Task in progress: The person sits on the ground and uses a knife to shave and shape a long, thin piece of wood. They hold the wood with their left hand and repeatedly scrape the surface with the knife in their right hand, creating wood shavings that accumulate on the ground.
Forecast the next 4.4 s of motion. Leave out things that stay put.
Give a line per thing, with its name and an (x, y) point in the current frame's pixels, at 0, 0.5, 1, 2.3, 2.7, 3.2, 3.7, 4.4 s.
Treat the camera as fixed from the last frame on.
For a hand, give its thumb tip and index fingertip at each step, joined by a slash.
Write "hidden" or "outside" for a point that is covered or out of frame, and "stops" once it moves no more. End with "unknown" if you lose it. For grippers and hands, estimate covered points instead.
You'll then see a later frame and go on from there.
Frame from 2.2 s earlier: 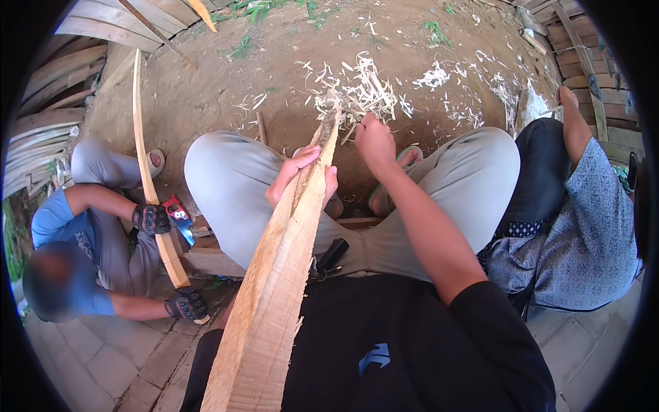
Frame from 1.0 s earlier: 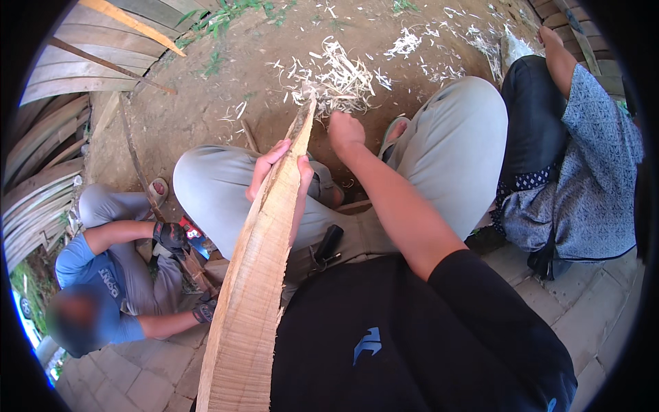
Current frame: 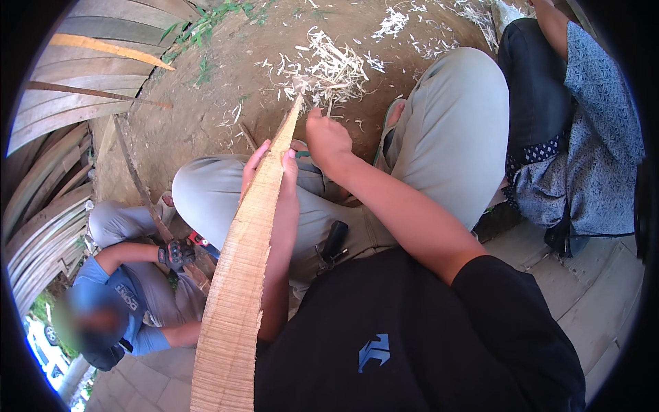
long pale wooden stave: (245, 247) (252, 241) (268, 250) (274, 253) (265, 254) (269, 246) (264, 248) (256, 245)
small carving knife: (312, 105) (326, 97) (320, 88) (318, 94) (311, 99) (329, 98) (326, 111) (321, 109)
left hand: (291, 153)/(268, 143) (292, 155)/(270, 144) (297, 155)/(274, 143) (296, 155)/(271, 142) (287, 154)/(267, 141) (297, 158)/(275, 146) (308, 157)/(276, 147) (300, 157)/(272, 144)
right hand: (311, 142)/(320, 125) (335, 111)/(337, 107) (337, 108)/(337, 105) (332, 109)/(334, 103) (326, 113)/(325, 111) (340, 109)/(343, 105) (342, 124)/(344, 117) (342, 134)/(342, 126)

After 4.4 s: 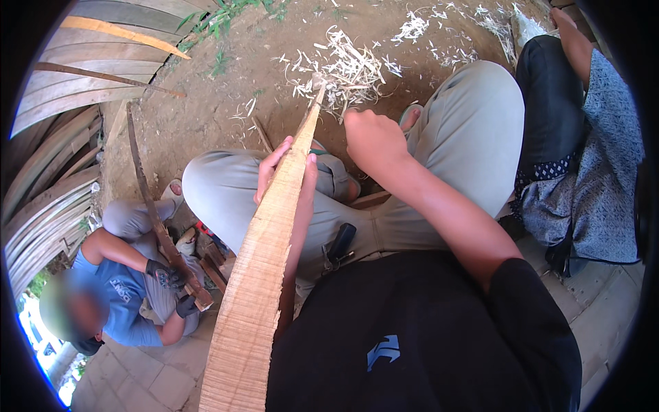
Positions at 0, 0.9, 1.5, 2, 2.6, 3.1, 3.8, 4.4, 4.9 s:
long pale wooden stave: (265, 243) (250, 254) (272, 258) (258, 251) (246, 248) (250, 249) (244, 251) (249, 248) (252, 244)
small carving knife: (338, 111) (323, 103) (349, 97) (336, 123) (326, 119) (336, 117) (324, 106) (328, 109) (339, 106)
left hand: (314, 158)/(287, 143) (305, 161)/(279, 146) (313, 170)/(281, 144) (306, 168)/(283, 150) (296, 163)/(279, 151) (299, 165)/(282, 153) (294, 162)/(276, 154) (296, 163)/(279, 152) (298, 164)/(282, 152)
right hand: (357, 137)/(358, 129) (349, 123)/(347, 121) (363, 115)/(372, 113) (355, 132)/(367, 145) (343, 129)/(356, 143) (347, 120)/(355, 133) (334, 120)/(341, 126) (339, 118)/(345, 127) (347, 113)/(351, 115)

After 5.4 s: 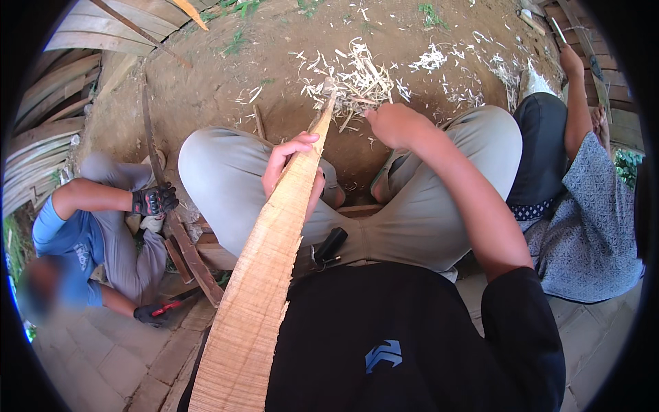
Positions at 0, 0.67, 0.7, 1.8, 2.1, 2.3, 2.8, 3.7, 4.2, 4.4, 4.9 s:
long pale wooden stave: (272, 245) (268, 243) (269, 242) (278, 248) (279, 256) (285, 254) (291, 251) (287, 245) (284, 251) (283, 250) (285, 231)
small carving knife: (358, 111) (343, 121) (345, 120) (358, 99) (358, 114) (357, 121) (358, 121) (353, 120) (342, 111) (339, 106) (355, 104)
left hand: (320, 171)/(309, 149) (311, 174)/(307, 154) (311, 174)/(307, 154) (333, 170)/(287, 137) (333, 167)/(308, 151) (339, 171)/(317, 154) (330, 169)/(321, 158) (327, 171)/(316, 159) stops
right hand: (372, 114)/(381, 124) (356, 127)/(364, 137) (355, 127)/(363, 137) (374, 97)/(381, 110) (374, 115)/(386, 125) (371, 125)/(384, 132) (369, 126)/(376, 136) (372, 138)/(376, 139) (352, 123)/(357, 124) (345, 114)/(355, 119) (368, 111)/(370, 112)

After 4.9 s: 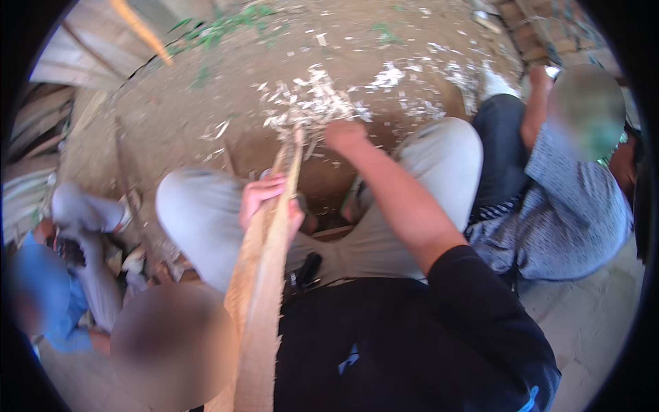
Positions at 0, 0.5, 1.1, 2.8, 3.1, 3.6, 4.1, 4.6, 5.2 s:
long pale wooden stave: (263, 263) (255, 261) (259, 275) (272, 276) (271, 273) (267, 279) (253, 277) (251, 276) (260, 284)
small carving knife: (316, 131) (313, 133) (309, 144) (313, 138) (317, 129) (319, 132) (315, 155) (317, 146) (317, 158)
right hand: (330, 136)/(332, 136) (334, 147)/(335, 146) (330, 158)/(331, 157) (332, 147)/(334, 146) (336, 140)/(338, 139) (333, 137)/(343, 144) (326, 160)/(333, 170) (328, 149)/(331, 156) (323, 166)/(333, 178)

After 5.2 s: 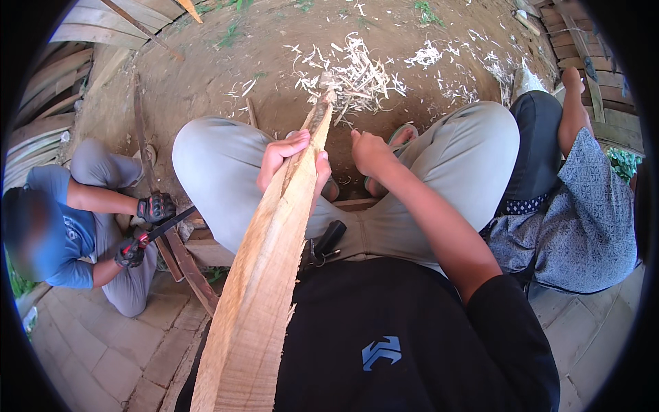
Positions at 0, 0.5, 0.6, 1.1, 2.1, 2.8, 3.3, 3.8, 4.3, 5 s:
long pale wooden stave: (274, 247) (270, 241) (270, 239) (275, 198) (285, 198) (279, 236) (272, 228) (270, 222) (267, 227) (270, 222)
small carving knife: (348, 125) (342, 118) (344, 117) (336, 105) (351, 80) (343, 80) (344, 110) (346, 105) (341, 119) (339, 118)
left hand: (323, 154)/(304, 145) (315, 155)/(302, 145) (316, 155)/(302, 145) (306, 154)/(294, 144) (319, 158)/(307, 144) (325, 154)/(305, 146) (318, 155)/(298, 148) (315, 155)/(297, 146) stops
right hand: (353, 133)/(361, 148) (352, 119)/(355, 129) (355, 117)/(357, 126) (348, 106)/(348, 125) (374, 100)/(371, 98) (355, 104)/(362, 103) (345, 135)/(351, 132) (341, 121)/(348, 121) (336, 133)/(342, 136) (344, 124)/(343, 134)

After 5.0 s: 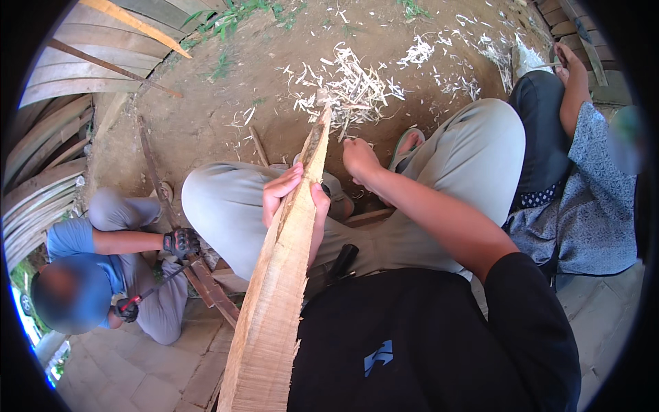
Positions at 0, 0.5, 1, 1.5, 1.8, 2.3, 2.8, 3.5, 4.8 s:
long pale wooden stave: (283, 255) (288, 239) (290, 246) (296, 270) (300, 268) (300, 263) (297, 266) (298, 262) (293, 257)
small carving knife: (343, 134) (347, 107) (362, 132) (357, 134) (345, 137) (343, 135) (342, 125) (356, 124) (352, 125)
right hand: (348, 140)/(349, 150) (354, 125)/(347, 142) (368, 150)/(379, 144) (378, 163)/(373, 143) (372, 165)/(361, 142) (364, 165)/(358, 141) (348, 158)/(350, 136) (375, 146)/(371, 137) (369, 141)/(372, 132)

